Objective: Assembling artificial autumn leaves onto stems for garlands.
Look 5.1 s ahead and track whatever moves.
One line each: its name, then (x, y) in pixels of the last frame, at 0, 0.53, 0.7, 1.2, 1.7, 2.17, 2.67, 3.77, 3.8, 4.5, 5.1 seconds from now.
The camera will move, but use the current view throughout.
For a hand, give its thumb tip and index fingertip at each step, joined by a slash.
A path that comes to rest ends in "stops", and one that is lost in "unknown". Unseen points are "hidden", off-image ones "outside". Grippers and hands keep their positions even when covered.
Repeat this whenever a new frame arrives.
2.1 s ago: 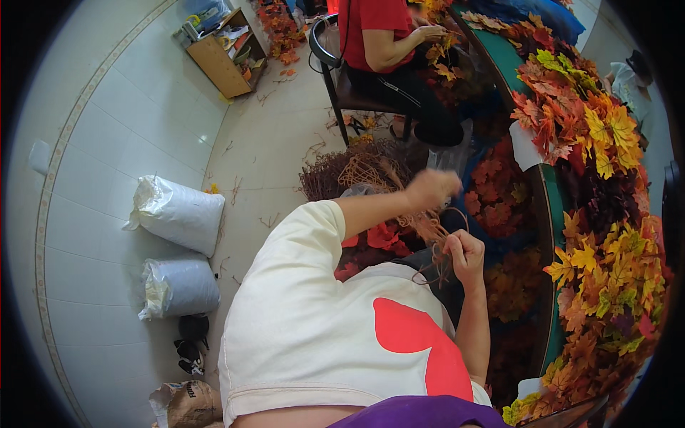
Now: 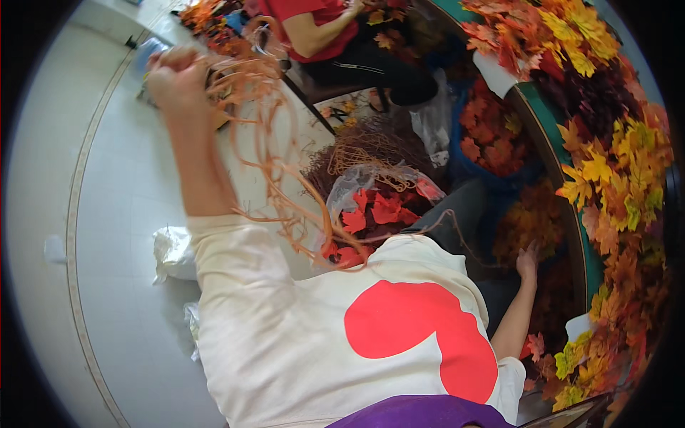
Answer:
tangled bundle of brown plastic stems: (262, 144) (395, 82) (393, 77) (385, 121) (444, 141) (483, 171) (469, 153) (310, 82) (314, 82) (406, 105) (328, 87)
long brown garland stem with loop end: (447, 219) (465, 207) (461, 201) (470, 176) (490, 220) (469, 233) (462, 196) (479, 194) (475, 186) (439, 172) (496, 202)
left hand: (159, 50)/(160, 63) outside outside (235, 11)/(239, 16) (348, 69)/(360, 74) (489, 202)/(494, 183) (441, 116)/(448, 128) (234, 63)/(239, 64) (241, 60)/(246, 63) (333, 42)/(338, 50) (301, 57)/(312, 60)
right hand: (524, 250)/(535, 238) (369, 194)/(382, 143) (385, 156)/(408, 118) (469, 178)/(477, 185) (502, 226)/(507, 226) (468, 256)/(473, 243) (471, 212)/(469, 220) (510, 252)/(511, 250) (510, 253)/(512, 246) (436, 170)/(433, 183) (509, 214)/(499, 226)

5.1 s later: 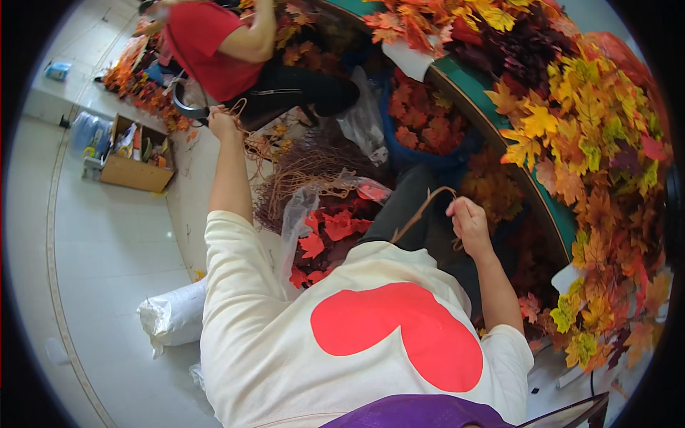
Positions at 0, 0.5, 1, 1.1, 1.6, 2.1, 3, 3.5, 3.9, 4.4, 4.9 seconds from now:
tangled bundle of brown plastic stems: (246, 131) (337, 169) (337, 169) (337, 169) (337, 169) (337, 169) hidden hidden hidden hidden hidden
long brown garland stem with loop end: (441, 193) (483, 182) (525, 179) (528, 175) (531, 196) (531, 210) (572, 215) (563, 226) (556, 224) (570, 226) (573, 215)
red-orange maple leaf sprig: hidden hidden hidden hidden hidden hidden hidden hidden hidden (593, 234) (566, 255)
left hand: (216, 107)/(226, 106) (379, 186)/(382, 176) (452, 237)/(472, 207) (466, 249)/(491, 218) (481, 267)/(489, 255) (507, 222)/(518, 198) (578, 204)/(579, 206) (565, 226)/(568, 228) (562, 215)/(566, 217) (577, 203)/(581, 205) (572, 213)/(575, 214)
right hand: (458, 200)/(450, 215) (496, 194)/(481, 195) (553, 186)/(535, 180) (561, 176)/(541, 169) (582, 180)/(562, 168) (575, 192)/(558, 183) (594, 266)/(598, 258) (614, 270)/(615, 266) (651, 279)/(650, 274) (617, 226)/(620, 214) (577, 229)/(607, 210)

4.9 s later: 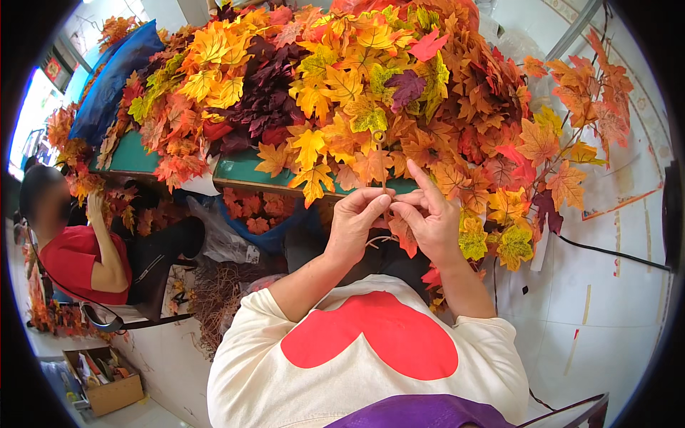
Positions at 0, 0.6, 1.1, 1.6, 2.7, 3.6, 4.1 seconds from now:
long brown garland stem with loop end: (384, 198) (399, 197) (390, 200) (373, 213) (365, 203) (384, 187) (384, 190)
red-orange maple leaf sprig: (404, 233) (408, 232) (407, 222) (395, 228) (368, 168) (386, 163) (384, 165)
yellow-green maple leaf sprig: hidden hidden hidden hidden (437, 170) (406, 205) (402, 214)
left hand: (383, 197)/(389, 193) (393, 209)/(398, 191) (387, 218)/(384, 198) (366, 220)/(370, 215) (364, 180)/(361, 176) (381, 165)/(385, 167) (381, 171)/(384, 170)
right hand: (398, 204)/(411, 163) (405, 203)/(409, 177) (398, 197)/(398, 174) (382, 200)/(380, 177) (461, 168)/(459, 170) (403, 176)/(409, 171) (397, 187)/(398, 181)

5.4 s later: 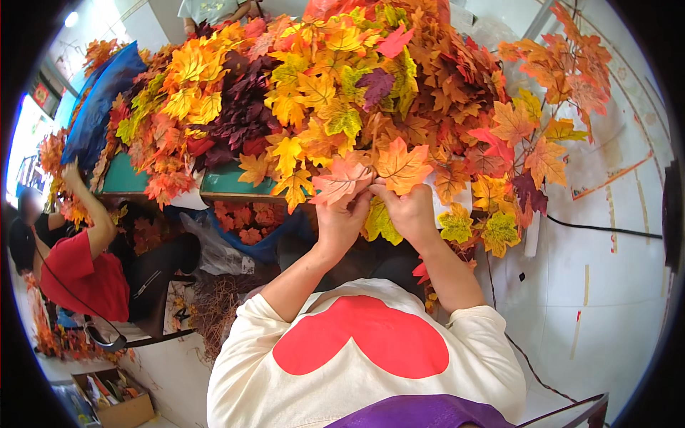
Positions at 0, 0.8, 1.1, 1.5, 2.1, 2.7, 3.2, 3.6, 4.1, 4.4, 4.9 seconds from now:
long brown garland stem with loop end: (372, 190) (342, 215) (360, 215) (355, 196) (383, 138) (379, 140) (386, 152) (388, 162) stops
red-orange maple leaf sprig: (372, 173) (322, 174) (346, 169) (330, 158) (360, 125) (372, 122) (399, 133) (373, 138) (368, 126) (332, 139) (329, 142)
yellow-green maple leaf sprig: (380, 219) (358, 189) (377, 187) (371, 169) (404, 121) (401, 129) (429, 122) (417, 126) (393, 131) (378, 143) (379, 152)
orange-brown maple leaf sprig: hidden hidden hidden hidden hidden (481, 103) (425, 199) (411, 179) (410, 186) stops
left hand: (368, 193)/(369, 177) (338, 205)/(345, 198) (353, 199)/(359, 191) (349, 186)/(350, 181) (392, 140)/(393, 139) (394, 140)/(393, 140) (397, 148)/(396, 151) (389, 149)/(393, 149) (384, 149)/(386, 150) (381, 154)/(382, 153) (381, 157)/(379, 152)
right hand: (376, 188)/(380, 180) (433, 167)/(437, 161) (449, 164)/(454, 161) (453, 133)/(456, 133) (434, 129)/(438, 129) (480, 116)/(483, 122) (425, 188)/(431, 188) (408, 160)/(415, 155) (404, 165)/(409, 163) (403, 169)/(407, 166) (401, 172)/(408, 168)

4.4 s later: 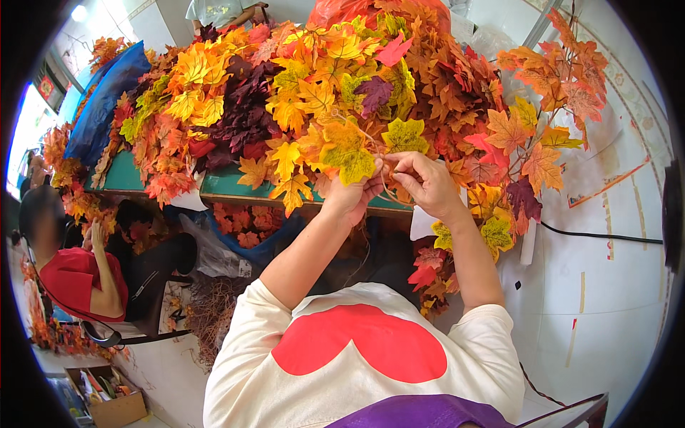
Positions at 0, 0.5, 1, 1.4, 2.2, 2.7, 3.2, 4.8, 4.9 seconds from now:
red-orange maple leaf sprig: (330, 144) (327, 147) (345, 163) (347, 163) (350, 162) (349, 165) (350, 166) (357, 165) (355, 164)
yellow-green maple leaf sprig: (375, 150) (375, 158) (379, 161) (381, 161) (382, 166) (381, 167) (385, 172) (388, 184) (384, 181)
orange-brown maple leaf sprig: (402, 193) (400, 192) (399, 194) (399, 193) (396, 194) (397, 195) (398, 198) (398, 213) (400, 210)
left hand: (377, 160)/(378, 159) (377, 163)/(375, 158) (374, 167)/(372, 158) (376, 169)/(372, 157) (377, 170)/(375, 164) (376, 172)/(370, 168) (376, 175)/(372, 170) (380, 181)/(378, 174) (379, 180)/(378, 173)
right hand: (399, 175)/(402, 172) (396, 178)/(403, 174) (397, 176)/(404, 175) (398, 178)/(405, 176) (396, 180)/(400, 174) (397, 183)/(403, 177) (398, 186)/(405, 181) (393, 189)/(393, 185) (393, 185)/(391, 182)

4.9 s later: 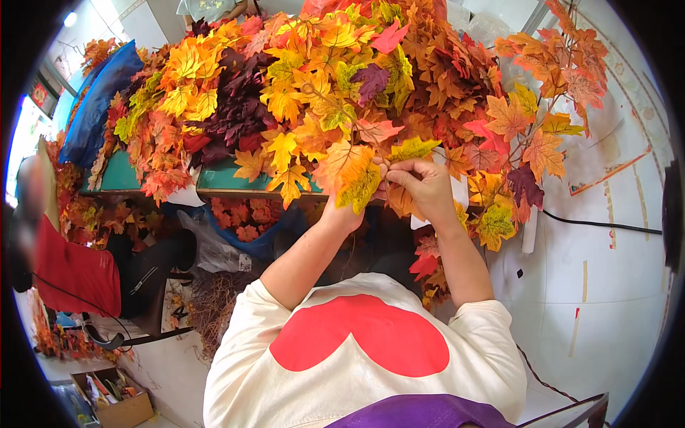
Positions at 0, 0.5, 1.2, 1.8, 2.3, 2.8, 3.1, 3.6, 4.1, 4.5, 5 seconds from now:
long brown garland stem with loop end: (382, 171) (378, 175) (384, 183) (351, 226) (365, 230) (375, 214) (380, 193) (356, 191) (353, 199) (359, 206) (346, 217)
red-orange maple leaf sprig: (353, 153) (337, 157) (339, 134) (307, 209) (327, 210) (330, 203) (324, 195) (270, 197) (261, 207) (258, 211) (282, 237)
yellow-green maple leaf sprig: (383, 169) (375, 161) (375, 137) (328, 193) (337, 184) (351, 175) (329, 164) (294, 187) (296, 195) (296, 203) (303, 206)
orange-brown maple leaf sprig: (400, 199) (402, 200) (400, 181) (392, 195) (384, 210) (392, 204) (374, 171) (316, 224) (314, 235) (326, 241) (348, 232)
coral red maple leaf sprig: hidden hidden hidden hidden hidden hidden (493, 76) (392, 243) (387, 248) (390, 248) (394, 254)
left hand: (377, 168)/(376, 161) (370, 168)/(374, 162) (377, 186)/(385, 179) (333, 213)/(355, 202) (343, 204)/(355, 186) (352, 195)/(361, 182) (370, 181)/(379, 175) (363, 191)/(367, 188) (365, 200)/(370, 196) (372, 206)/(377, 200) (343, 218)/(374, 201)
right hand: (392, 174)/(390, 171) (388, 171)/(384, 172) (388, 155)/(387, 157) (349, 224)/(347, 220) (477, 143)/(479, 144) (477, 125)/(479, 119) (493, 90)/(488, 88) (380, 210)/(385, 184) (376, 217)/(381, 195) (380, 216)/(385, 199) (383, 213)/(384, 200)

